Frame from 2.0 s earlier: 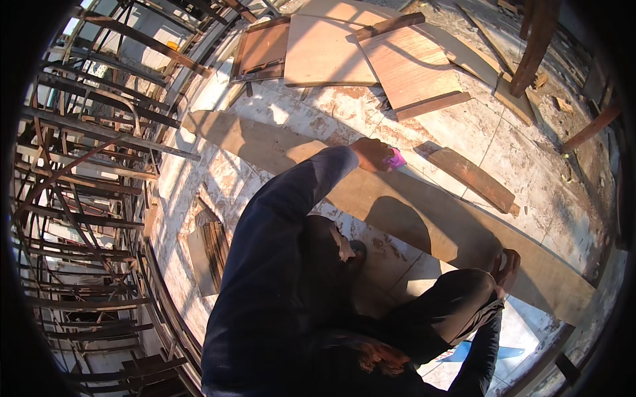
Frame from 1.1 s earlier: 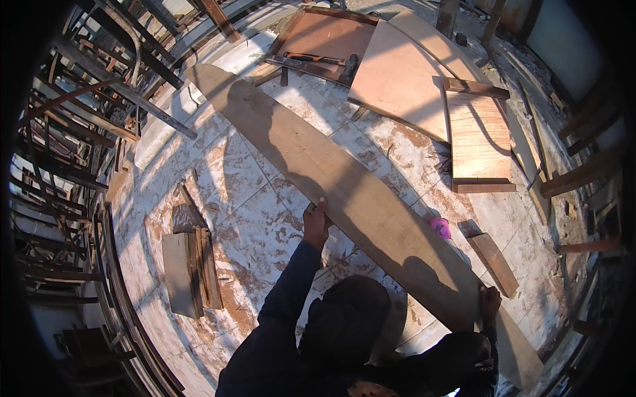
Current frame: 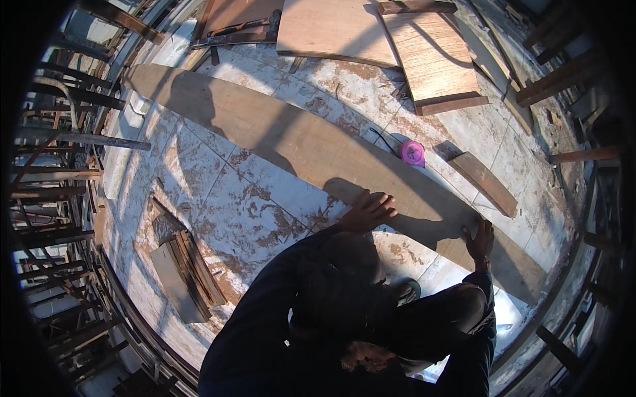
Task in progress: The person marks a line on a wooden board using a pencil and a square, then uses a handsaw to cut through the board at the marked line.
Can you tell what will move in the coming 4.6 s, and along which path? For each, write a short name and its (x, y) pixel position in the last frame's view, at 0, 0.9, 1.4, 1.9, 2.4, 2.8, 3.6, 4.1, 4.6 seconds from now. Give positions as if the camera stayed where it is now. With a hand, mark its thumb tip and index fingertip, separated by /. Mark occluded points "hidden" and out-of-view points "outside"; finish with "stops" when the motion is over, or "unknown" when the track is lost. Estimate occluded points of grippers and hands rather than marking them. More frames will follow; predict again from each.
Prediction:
long plywood board: (313, 147) (384, 195) (386, 199) (401, 182) (360, 174) (333, 175) (361, 169) stops
thick wooden block: (483, 183) (482, 181) (515, 283) (466, 312) (485, 258) (487, 231) stops
short plywood panel: (176, 283) (176, 283) (176, 283) (176, 283) (176, 283) (176, 283) (176, 283) (167, 296) (170, 209)
left hand: (382, 222)/(396, 211) (326, 195)/(344, 191) (440, 203)/(439, 190) (462, 180)/(444, 172) (397, 161)/(381, 156) (382, 165)/(388, 145) (213, 325)/(222, 326) (184, 326)/(190, 324) (171, 260)/(177, 250)
right hand: (466, 231)/(481, 218) (481, 183)/(491, 171) (489, 290)/(497, 300) (440, 308)/(448, 321) (443, 281)/(463, 285) (453, 278)/(471, 284) (460, 182)/(462, 176) (445, 233)/(448, 232) (445, 249)/(447, 248)

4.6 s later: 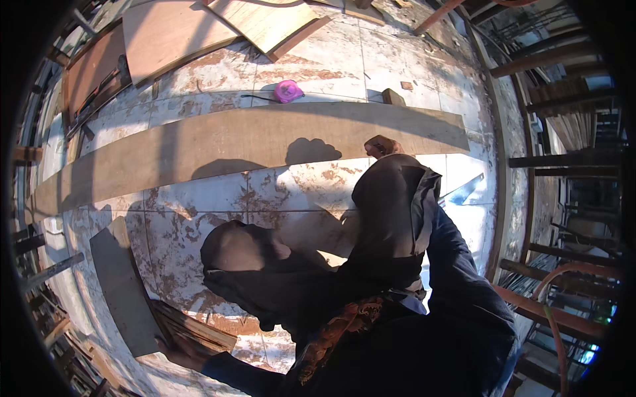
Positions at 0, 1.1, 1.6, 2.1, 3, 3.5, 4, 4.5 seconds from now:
short plywood panel: (123, 290) (438, 131) (435, 133) (436, 132) (437, 137) (447, 134) stops
left hand: (158, 337)/(157, 325) (402, 139)/(395, 118) (396, 162)/(403, 136) (400, 160)/(403, 140) (410, 162)/(413, 150) (405, 159)/(409, 146) (402, 154)/(405, 140) (401, 154)/(405, 141)
right hand: (368, 147)/(369, 146) (458, 157)/(457, 158) (464, 155)/(461, 160) (464, 150)/(459, 150) (473, 151)/(465, 152) (451, 167)/(447, 168) (456, 146)/(457, 150) (446, 158)/(445, 160)

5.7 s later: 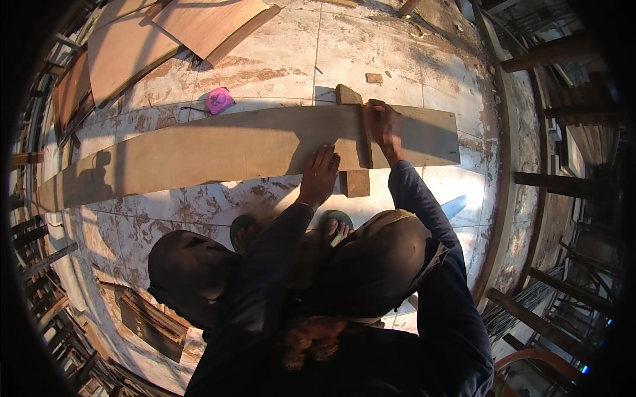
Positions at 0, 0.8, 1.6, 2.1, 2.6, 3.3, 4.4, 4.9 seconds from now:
short plywood panel: (412, 136) (412, 136) (411, 135) (378, 128) (307, 133) stops
orange pencil: (378, 108) (366, 97) (459, 162) (440, 156) (378, 155) (354, 172) (355, 171) (359, 174)
left hand: (336, 169)/(337, 156) (337, 170)/(340, 154) (377, 169)/(368, 144) (336, 136)/(319, 121) (238, 158)/(233, 142) (220, 173)/(221, 176) (218, 184)/(220, 183) (216, 186)/(220, 188)
right hand: (370, 104)/(371, 103) (361, 100)/(366, 102) (454, 157)/(458, 160) (425, 152)/(435, 161) (371, 161)/(374, 152) (355, 171)/(359, 170) (359, 164)/(357, 168) (361, 168)/(361, 172)

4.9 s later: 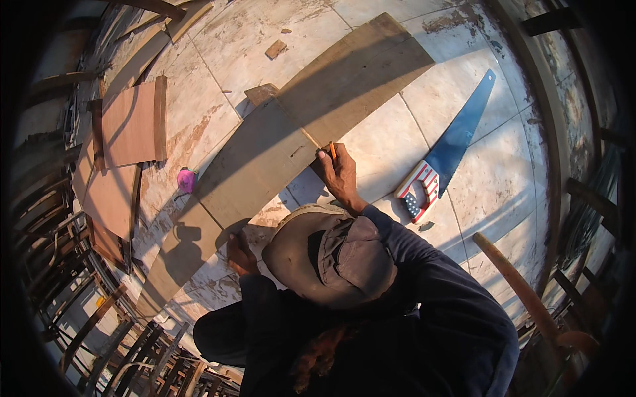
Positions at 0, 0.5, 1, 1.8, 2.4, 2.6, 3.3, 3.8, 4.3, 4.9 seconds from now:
short plywood panel: (254, 161) (247, 167) (258, 160) (262, 161) (259, 172) (261, 180) (250, 173) (251, 164) (257, 168) (251, 164)
orange pencil: (333, 152) (325, 155) (339, 152) (292, 111) (204, 202) (217, 209) (168, 178) (250, 252) (170, 181) (297, 111)
left hand: (235, 238)/(241, 234) (231, 240)/(236, 235) (246, 237)/(240, 234) (254, 219)/(253, 222) (265, 196)/(264, 196) (261, 199)/(263, 199) (261, 200)/(262, 201) (268, 193)/(265, 196) (266, 193)/(267, 195) (239, 203)/(222, 207)
right hand: (322, 152)/(328, 153) (311, 157)/(319, 156) (325, 152)/(333, 156) (292, 93)/(293, 97) (198, 205)/(207, 198) (214, 213)/(219, 205) (170, 183)/(173, 176) (240, 240)/(236, 238) (173, 187)/(173, 180) (289, 123)/(301, 103)

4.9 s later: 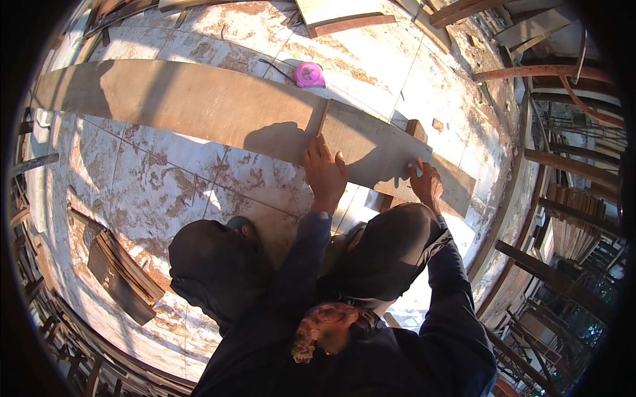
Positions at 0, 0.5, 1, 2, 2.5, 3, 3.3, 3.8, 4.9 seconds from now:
short plywood panel: (373, 147) (340, 120) (248, 99) (246, 110) (247, 112) (245, 114) (251, 116) (251, 113) (259, 115)
orange pencil: (420, 165) (399, 144) (342, 131) (301, 184) (306, 184) (307, 177) (312, 181) (312, 182) (225, 61)
left hand: (339, 153)/(321, 134) (291, 108)/(276, 98) (187, 105)/(180, 97) (173, 133)/(168, 126) (175, 134)/(169, 127) (169, 136)/(170, 132) (175, 137)/(175, 133) (171, 136)/(172, 132) (200, 120)/(205, 123)
right hand: (412, 164)/(423, 163) (403, 144)/(408, 156) (328, 123)/(326, 118) (295, 184)/(306, 159) (301, 185)/(309, 160) (303, 181)/(311, 160) (315, 182)/(315, 158) (309, 186)/(313, 159) (222, 42)/(233, 59)

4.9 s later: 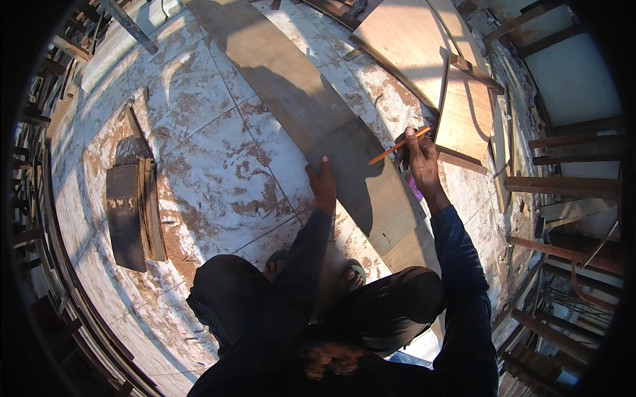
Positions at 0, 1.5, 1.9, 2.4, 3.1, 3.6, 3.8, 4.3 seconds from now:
short plywood panel: (370, 189) (370, 190) (371, 193) (364, 180) (365, 181) (365, 175) (344, 137) (306, 87)
orange pencil: (399, 145) (337, 119) (317, 133) (363, 93) (375, 144) (420, 220) (400, 185) (344, 133)
left hand: (325, 156)/(320, 158) (343, 158)/(325, 162) (343, 159)/(328, 161) (340, 158)/(325, 162) (342, 159)/(318, 163) (320, 150)/(303, 145) (288, 123)/(276, 114) (286, 42)/(280, 33)
right hand: (411, 132)/(403, 148) (330, 115)/(339, 121) (310, 136)/(319, 133) (358, 102)/(363, 98) (366, 149)/(370, 145) (408, 220)/(411, 228) (383, 190)/(383, 188) (345, 144)/(346, 131)

